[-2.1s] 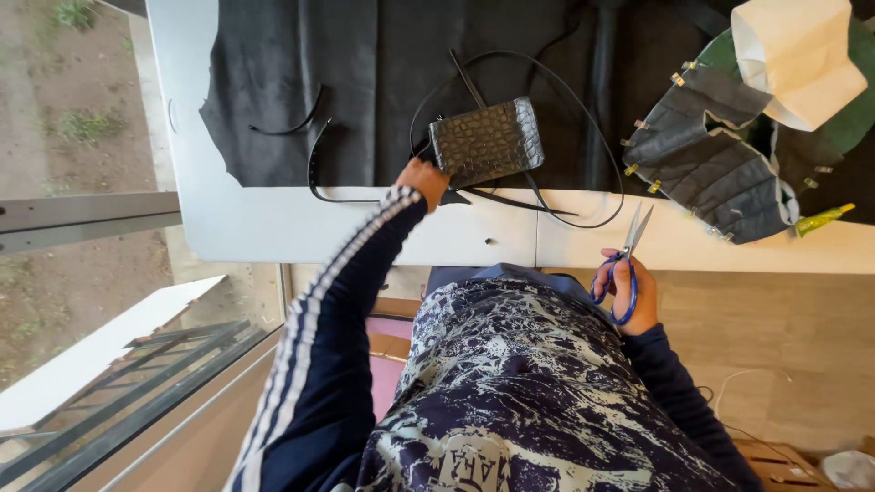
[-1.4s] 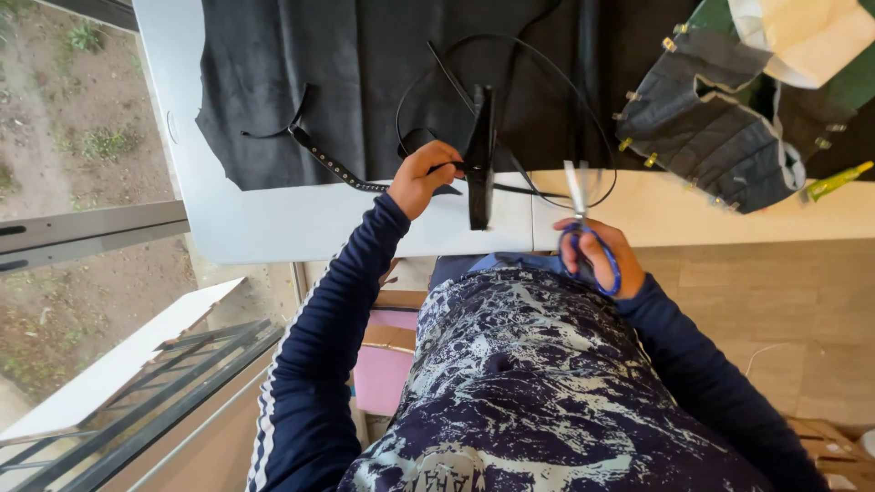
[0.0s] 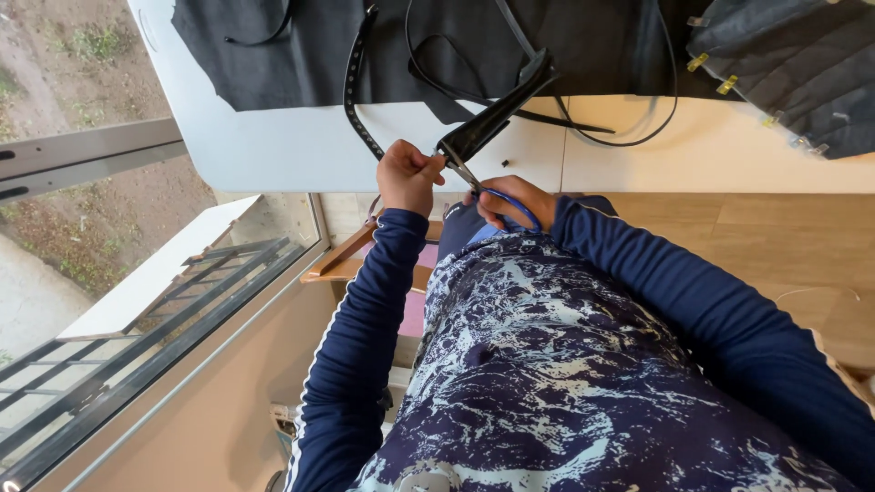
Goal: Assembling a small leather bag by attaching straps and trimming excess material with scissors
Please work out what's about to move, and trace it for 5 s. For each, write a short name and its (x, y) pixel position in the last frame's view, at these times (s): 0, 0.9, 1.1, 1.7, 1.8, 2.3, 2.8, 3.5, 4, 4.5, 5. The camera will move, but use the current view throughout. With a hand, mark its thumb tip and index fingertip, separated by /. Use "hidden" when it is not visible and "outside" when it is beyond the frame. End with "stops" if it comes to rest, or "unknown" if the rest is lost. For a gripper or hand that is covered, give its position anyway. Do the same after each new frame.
small black embossed leather bag: (495, 115) (497, 108) (495, 107) (452, 117) (432, 119) (379, 98) stops
blue-handled scissors: (481, 191) (479, 179) (476, 180) (471, 154) (497, 138) (599, 152) (618, 164) (489, 69) (520, 83) (604, 66) (606, 108)
studded black leather strap: (350, 102) (349, 97) (347, 98) (347, 84) (350, 62) (339, 83) (339, 83) (339, 83) (339, 83) (339, 83) hidden
short black strap with metal clasp: hidden hidden hidden hidden hidden hidden hidden (430, 120) (444, 125) (470, 101) (416, 67)
left hand: (439, 159)/(424, 164) (441, 156)/(425, 158) (440, 158)/(423, 159) (410, 134)/(393, 133) (388, 124)/(372, 123) (308, 12)/outside outside (425, 116)/(412, 106) (442, 163)/(408, 118) (428, 118)/(424, 115) (394, 93)/(409, 94)
right hand: (475, 192)/(485, 214) (459, 186)/(476, 203) (456, 194)/(474, 204) (458, 172)/(472, 179) (488, 152)/(487, 157) (597, 145)/(578, 160) (616, 155)/(593, 169) (445, 121)/(453, 72) (474, 128)/(484, 81) (552, 98)/(566, 57) (574, 116)/(577, 98)

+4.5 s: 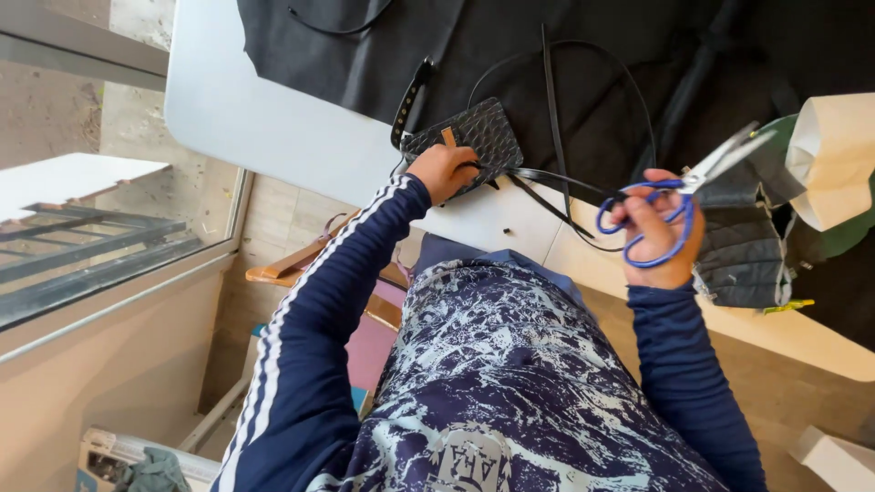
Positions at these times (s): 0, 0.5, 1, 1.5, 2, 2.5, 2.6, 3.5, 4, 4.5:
blue-handled scissors: (680, 191) (666, 220) (585, 242) (577, 237) (569, 234) (564, 244) (565, 243) (575, 256) (553, 264) (552, 271)
short black strap with metal clasp: (540, 174) (518, 133) (527, 160) (522, 158) (517, 174) (501, 190) (501, 190) (484, 214) (478, 212) (502, 203)
left hand: (479, 171)/(474, 167) (526, 145)/(536, 151) (557, 179)/(589, 109) (556, 200)/(579, 118) (546, 200)/(573, 112) (543, 206)/(570, 117) (545, 209)/(578, 135) (543, 232)/(551, 224) (539, 236)/(548, 226) (540, 238)/(540, 233)
right hand: (631, 198)/(650, 174) (646, 217)/(641, 205) (580, 270)/(548, 237) (568, 263)/(548, 234) (554, 264)/(543, 234) (547, 258)/(538, 246) (548, 257)/(542, 249) (580, 281)/(559, 283) (544, 282)/(533, 283) (547, 292)/(524, 282)

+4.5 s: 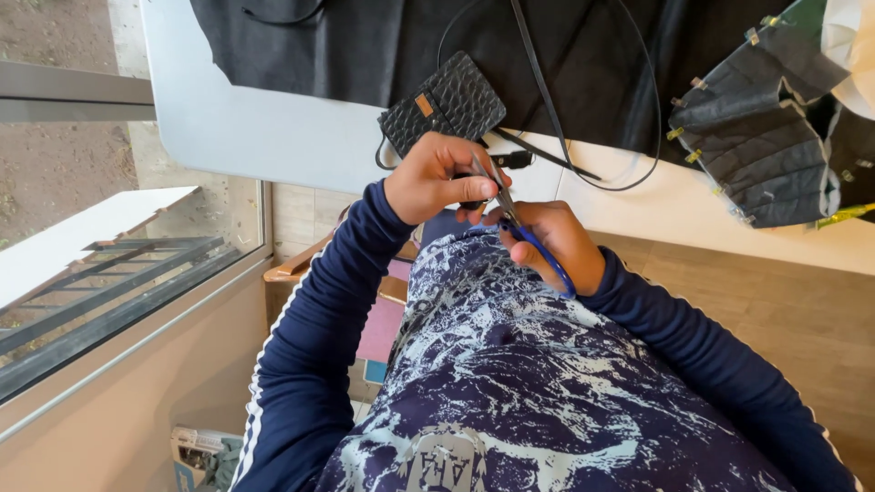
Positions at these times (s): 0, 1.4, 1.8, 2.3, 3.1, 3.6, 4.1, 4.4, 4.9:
blue-handled scissors: (517, 224) (525, 173) (623, 201) (678, 236) (683, 214) (667, 211) stops
studded black leather strap: hidden (260, 46) (297, 131) (297, 131) (241, 80) (310, 110) (292, 158) stops
short black strap with metal clasp: (500, 161) (304, 12) outside stops
left hand: (500, 191)/(503, 186) (249, 4)/(256, 15) (228, 6)/(250, 5) (218, 4)/(238, 26) (344, 81)/(329, 92) (422, 136)/(409, 133) (416, 156)/(405, 149) (447, 214)/(445, 208) (401, 180)/(402, 172)
right hand: (507, 247)/(495, 240) (542, 195)/(524, 181) (602, 201)/(624, 204) (655, 230)/(671, 235) (664, 235)/(695, 214) (645, 250)/(667, 231) (628, 242)/(649, 229) (624, 244)/(641, 237) (621, 240)/(630, 233)

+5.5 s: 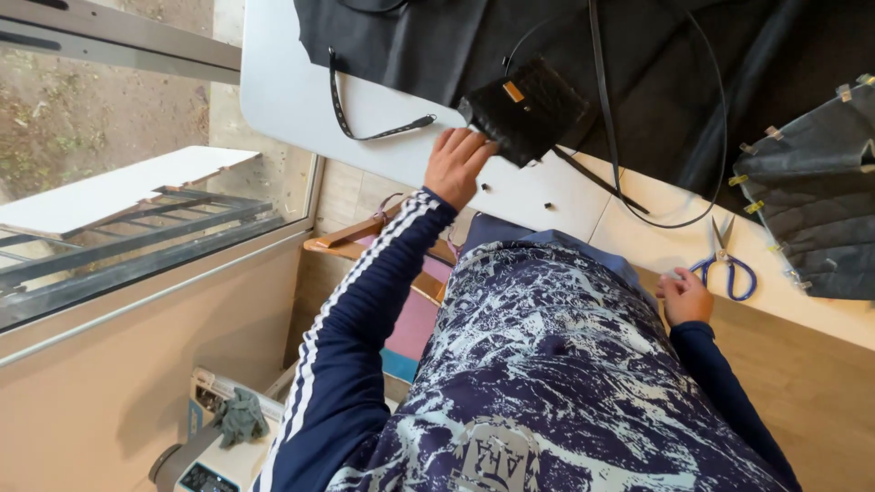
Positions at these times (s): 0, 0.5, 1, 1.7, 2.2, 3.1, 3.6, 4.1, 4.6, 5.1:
small black embossed leather bag: (524, 111) (546, 94) (539, 112) (523, 94) (509, 113) (673, 160) (711, 228) (719, 259) (510, 198) (469, 162)
long thin black leather strap: (714, 61) (714, 61) (714, 61) (714, 61) (714, 61) (714, 61) (714, 61) (714, 61) (686, 41) (644, 80)
small dark metal rivet: (484, 186) (484, 186) (484, 186) (484, 186) (484, 186) (527, 182) hidden hidden hidden hidden
left hand: (482, 149)/(497, 146) (515, 94)/(540, 99) (555, 112)/(545, 60) (524, 105)/(485, 39) (499, 136)/(486, 83) (519, 200)/(527, 195) (557, 203)/(554, 200) (718, 300)/(743, 249) (527, 241)/(519, 213) (487, 199)/(482, 176)
right hand: (657, 276)/(670, 270) (664, 262)/(669, 255) (656, 289)/(651, 296) (682, 329)/(677, 309) (525, 147)/(536, 88) (703, 200)/(723, 195) (737, 271)/(752, 258) (707, 272)/(727, 257) (598, 132)/(616, 118) (624, 114)/(633, 97)

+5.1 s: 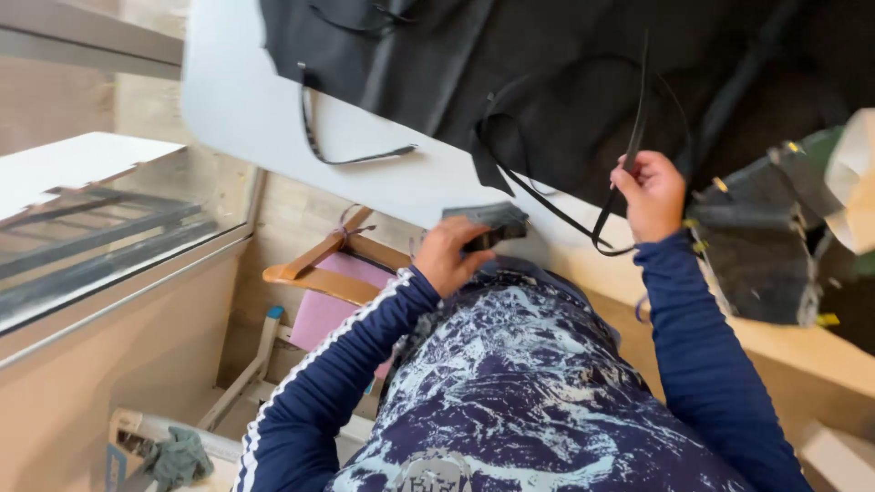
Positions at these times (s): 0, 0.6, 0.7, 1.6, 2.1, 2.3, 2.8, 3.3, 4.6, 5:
small black embossed leather bag: (485, 224) (518, 217) (529, 226) (559, 266) (595, 277) (539, 287) (564, 277) (620, 265) (630, 262) (627, 251)
long thin black leather strap: (629, 137) (672, 110) (679, 114) (683, 155) (712, 169) (717, 172) (731, 181) (720, 167) (718, 162) (707, 157)
left hand: (494, 254)/(489, 230) (483, 218)/(478, 212) (482, 218)/(475, 218) (545, 282)/(527, 278) (533, 229)/(539, 216) (551, 246)/(562, 198) (550, 236)/(577, 186) (574, 249)/(600, 201) (616, 256)/(641, 186) (592, 246)/(596, 237)
right hand: (615, 171)/(623, 156) (653, 260)/(665, 236) (667, 258)/(664, 249) (576, 261)/(591, 262) (545, 304)/(548, 305) (524, 326)/(521, 319) (565, 297)/(579, 290) (636, 241)/(636, 258) (626, 236)/(639, 221) (609, 246)/(662, 194)

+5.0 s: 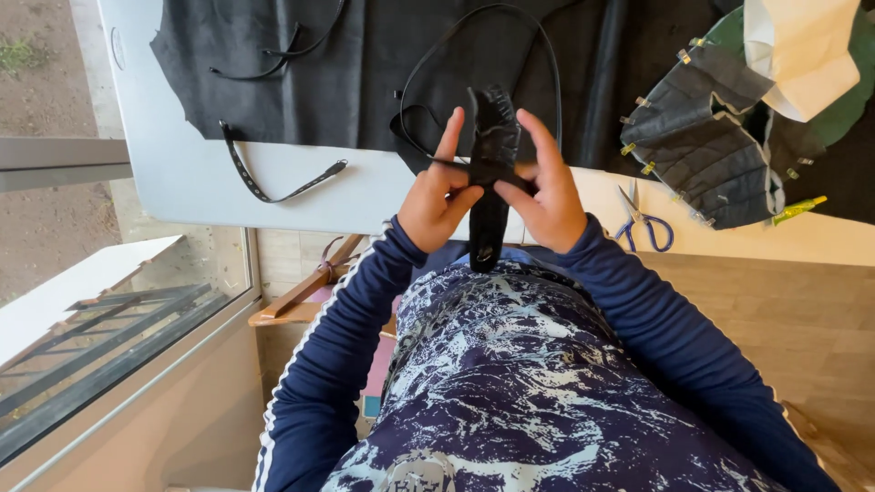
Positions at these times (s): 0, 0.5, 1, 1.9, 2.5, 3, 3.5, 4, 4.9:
small black embossed leather bag: (491, 178) (507, 173) (492, 174) (491, 179) (489, 189) (497, 208) (472, 210) (453, 205) (469, 216)
long thin black leather strap: (555, 68) (548, 65) (539, 72) (542, 94) (543, 97) (545, 92) (542, 104) (542, 102) (537, 96)
left hand: (475, 187)/(474, 177) (493, 200)/(454, 119) (483, 195)/(471, 132) (495, 182)/(490, 127) (496, 196)/(498, 143) (508, 214)/(508, 199) (487, 191)/(486, 192) (465, 185)/(465, 189) (487, 203)/(484, 204)
right hand: (500, 184)/(520, 116) (515, 149)/(542, 88) (512, 160)/(527, 136) (510, 222)/(504, 221) (503, 228)/(505, 226) (520, 199)/(524, 200) (636, 166)/(592, 142) (579, 191)/(560, 185) (540, 192)/(537, 196)

